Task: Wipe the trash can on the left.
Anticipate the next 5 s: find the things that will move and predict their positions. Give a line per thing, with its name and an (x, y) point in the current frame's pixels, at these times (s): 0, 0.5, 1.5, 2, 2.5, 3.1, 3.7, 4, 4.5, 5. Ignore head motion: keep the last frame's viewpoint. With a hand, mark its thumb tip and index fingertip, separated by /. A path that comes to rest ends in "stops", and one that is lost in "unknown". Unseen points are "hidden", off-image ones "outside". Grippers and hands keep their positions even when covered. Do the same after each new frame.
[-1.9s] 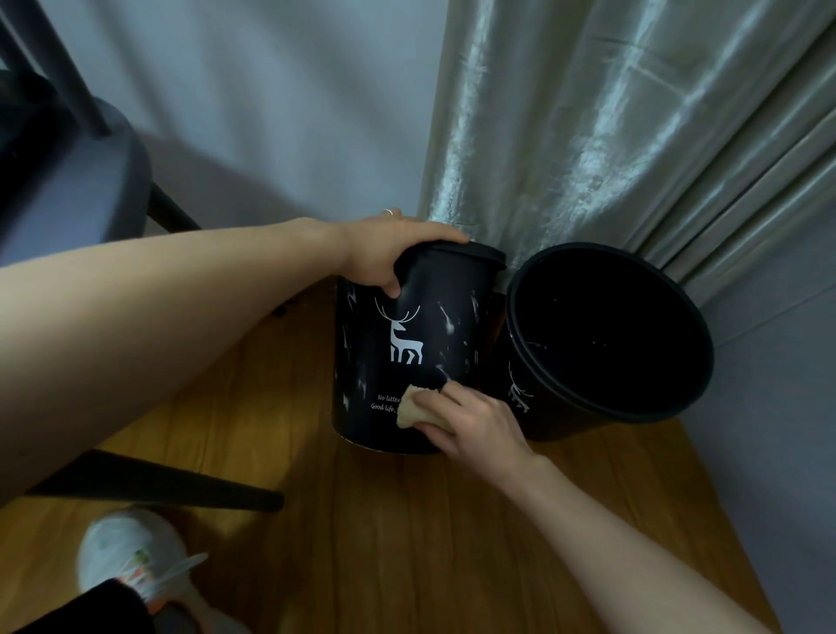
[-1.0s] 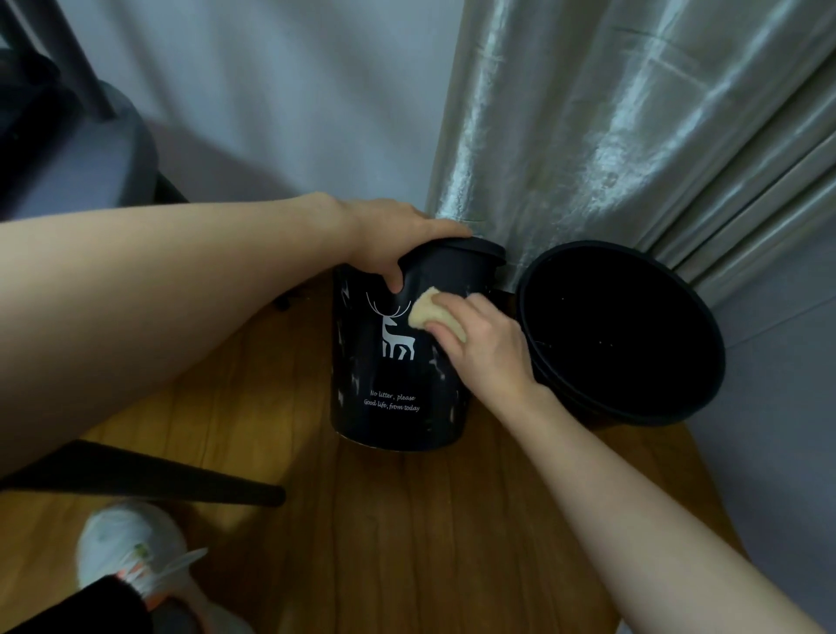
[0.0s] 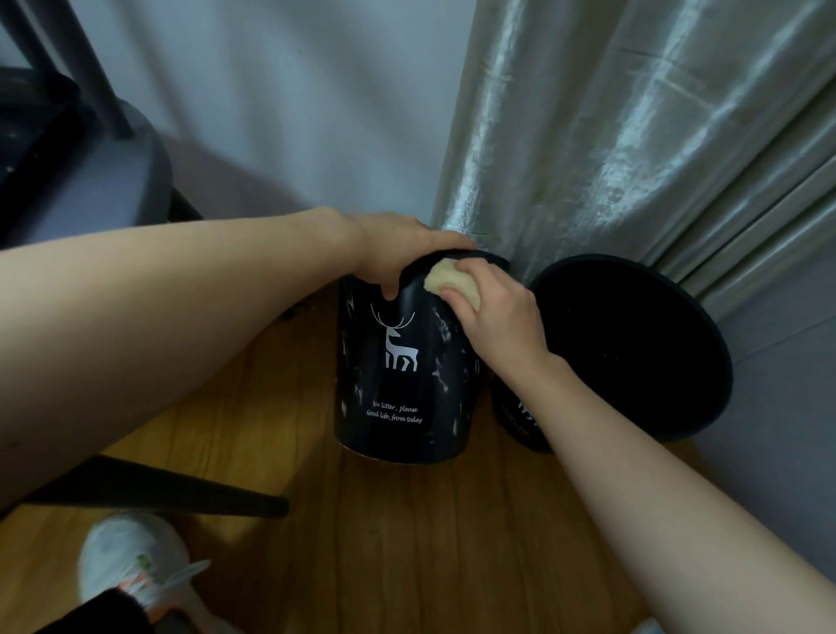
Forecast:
pale yellow cloth: (449, 280) (445, 284) (445, 335) (438, 375) (431, 414) (423, 404) (435, 342) (428, 395) (445, 364) (433, 401)
right hand: (443, 290)/(454, 266) (442, 296)/(449, 267) (447, 348)/(447, 321) (448, 388)/(439, 360) (447, 431)/(435, 401) (439, 419)/(429, 389) (440, 356)/(437, 327) (439, 406)/(426, 379) (448, 377)/(444, 346) (438, 414)/(433, 385)

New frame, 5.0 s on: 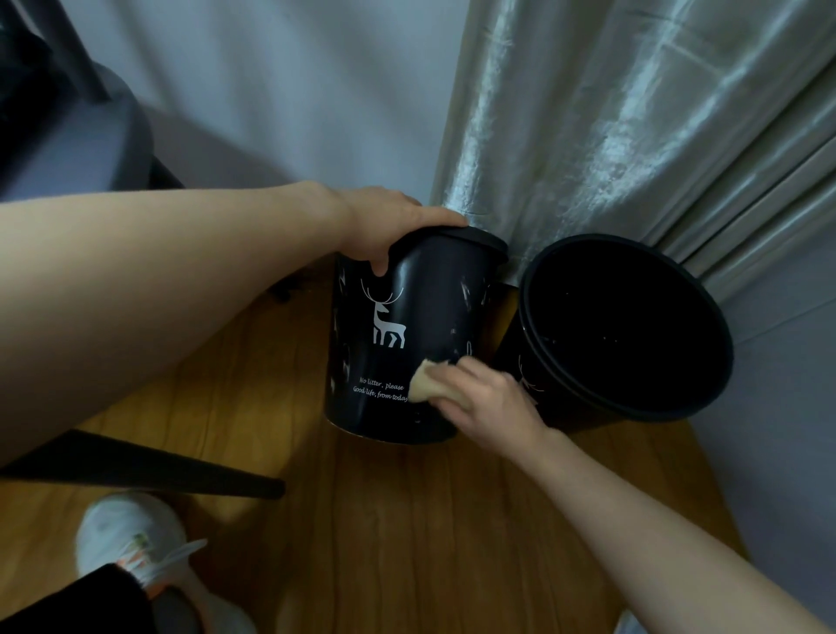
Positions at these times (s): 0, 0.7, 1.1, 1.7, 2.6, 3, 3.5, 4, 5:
pale yellow cloth: (430, 383) (429, 370) (422, 394) (416, 413) (422, 385) (426, 277) (447, 266) (455, 278) (438, 294)
left hand: (372, 267)/(458, 217) (373, 269)/(458, 218) (379, 276)/(459, 218) (412, 282)/(479, 223) (383, 282)/(445, 224) (384, 284)/(445, 224) (384, 277)/(469, 219) (379, 277)/(464, 218) (387, 283)/(470, 216)
right hand: (435, 396)/(430, 367) (427, 385)/(433, 356) (424, 406)/(425, 378) (425, 426)/(419, 399) (439, 397)/(423, 371) (427, 288)/(427, 257) (448, 279)/(448, 247) (455, 286)/(456, 259) (451, 309)/(445, 277)

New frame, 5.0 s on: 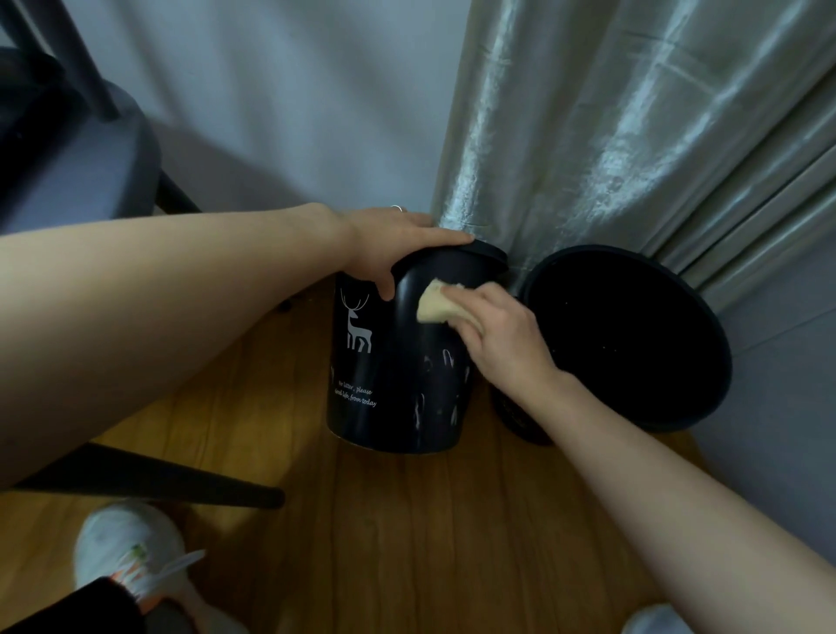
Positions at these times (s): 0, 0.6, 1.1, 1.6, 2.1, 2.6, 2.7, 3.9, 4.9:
pale yellow cloth: (439, 305) (432, 305) (428, 339) (425, 374) (419, 413) (414, 429) (413, 447) (420, 405) (430, 358)
right hand: (452, 320)/(445, 288) (445, 324)/(441, 292) (440, 355)/(432, 325) (436, 393)/(436, 364) (437, 425)/(429, 402) (432, 439)/(420, 415) (431, 459)/(418, 435) (433, 418)/(426, 389) (437, 372)/(437, 343)

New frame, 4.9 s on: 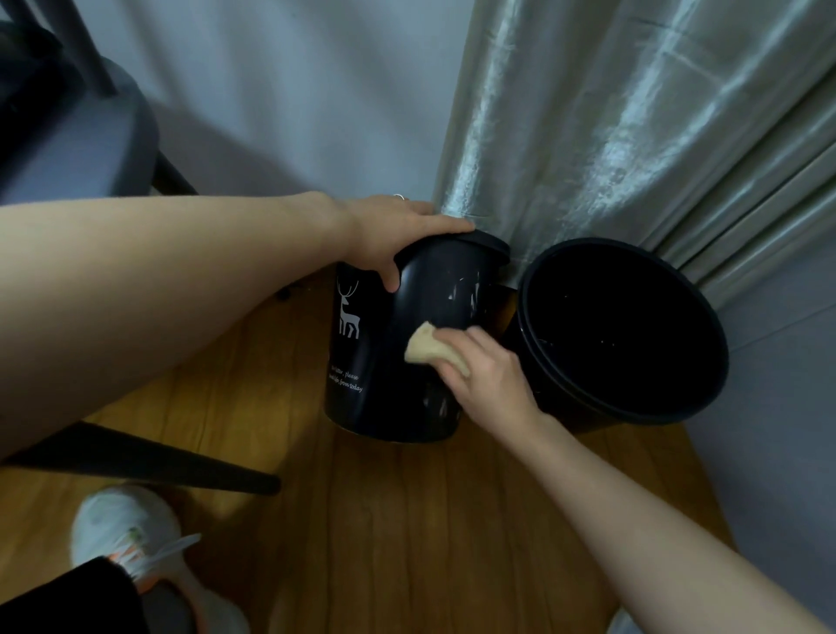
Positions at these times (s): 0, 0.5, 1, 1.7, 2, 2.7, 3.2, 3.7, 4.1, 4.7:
pale yellow cloth: (428, 346) (437, 330) (438, 297) (457, 263) (456, 265) (432, 324) (416, 372) (403, 417) (405, 409) (486, 291)
left hand: (390, 285)/(468, 218) (390, 286)/(469, 217) (391, 284)/(470, 216) (383, 283)/(466, 214) (381, 283)/(469, 216) (374, 284)/(460, 216) (371, 285)/(459, 218) (383, 291)/(461, 217) (393, 293)/(463, 214) (411, 294)/(470, 217)
right hand: (435, 360)/(436, 332) (441, 342)/(444, 313) (439, 309)/(444, 282) (455, 272)/(461, 246) (455, 274)/(462, 247) (438, 336)/(436, 307) (421, 386)/(419, 356) (412, 429)/(406, 399) (416, 423)/(411, 394) (495, 282)/(507, 275)

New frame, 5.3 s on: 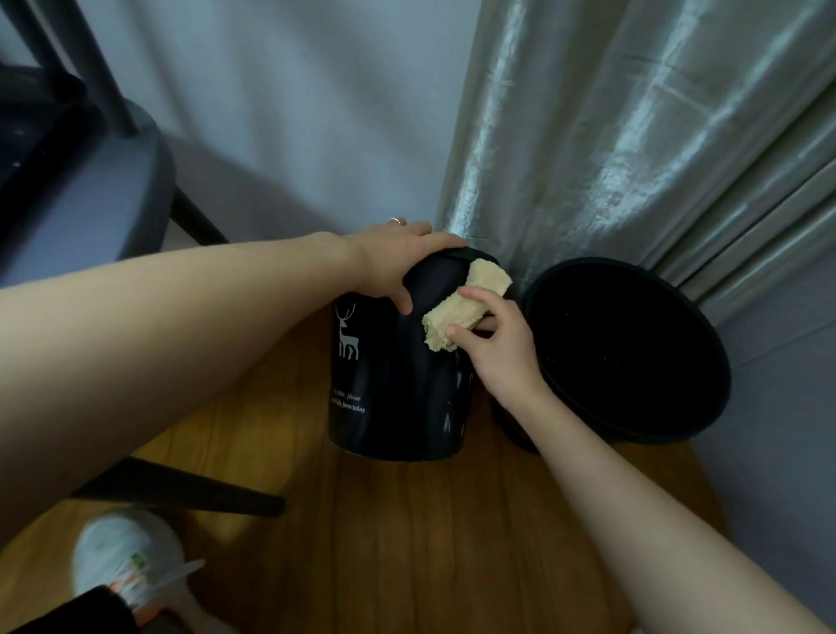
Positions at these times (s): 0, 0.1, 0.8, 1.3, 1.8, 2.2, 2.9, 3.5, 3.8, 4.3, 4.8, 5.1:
pale yellow cloth: (464, 305) (461, 302) (426, 325) (441, 297) (453, 285) (452, 288) (444, 303) (447, 288) (452, 293) (433, 342) (442, 315) (447, 308)
right hand: (445, 328)/(455, 288) (443, 325)/(456, 284) (432, 332)/(441, 309) (446, 307)/(454, 283) (460, 291)/(463, 269) (457, 293)/(461, 268) (458, 316)/(456, 280) (457, 293)/(456, 264) (460, 298)/(461, 271) (440, 348)/(439, 322) (450, 320)/(448, 296) (452, 313)/(454, 288)

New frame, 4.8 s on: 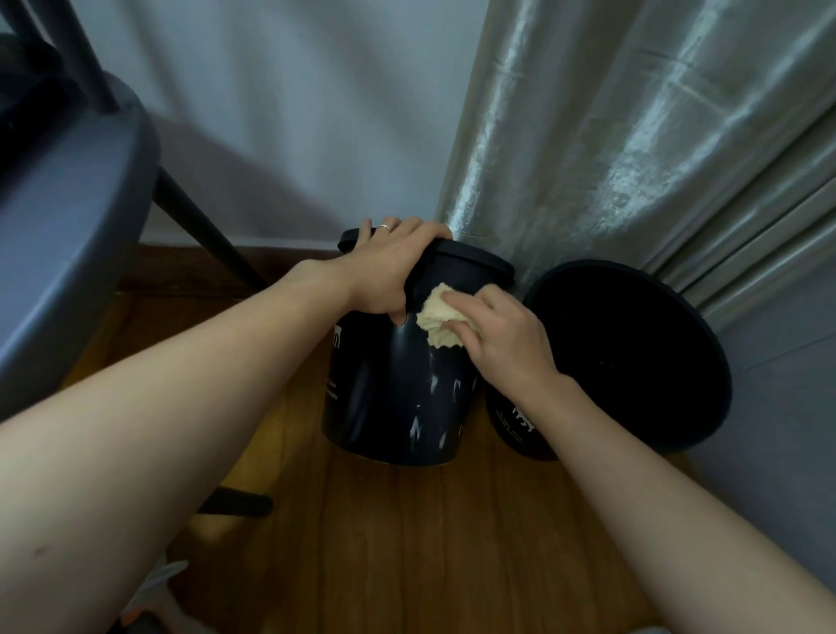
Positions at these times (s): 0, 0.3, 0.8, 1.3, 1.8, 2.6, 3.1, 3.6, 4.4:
pale yellow cloth: (440, 315) (446, 308) (427, 354) (427, 374) (424, 395) (422, 406) (407, 432) (405, 446) (412, 407)
right hand: (448, 320)/(447, 295) (451, 313)/(453, 287) (437, 359)/(434, 331) (438, 377)/(431, 350) (433, 396)/(430, 371) (433, 411)/(429, 382) (423, 438)/(414, 411) (419, 451)/(412, 425) (424, 413)/(419, 388)

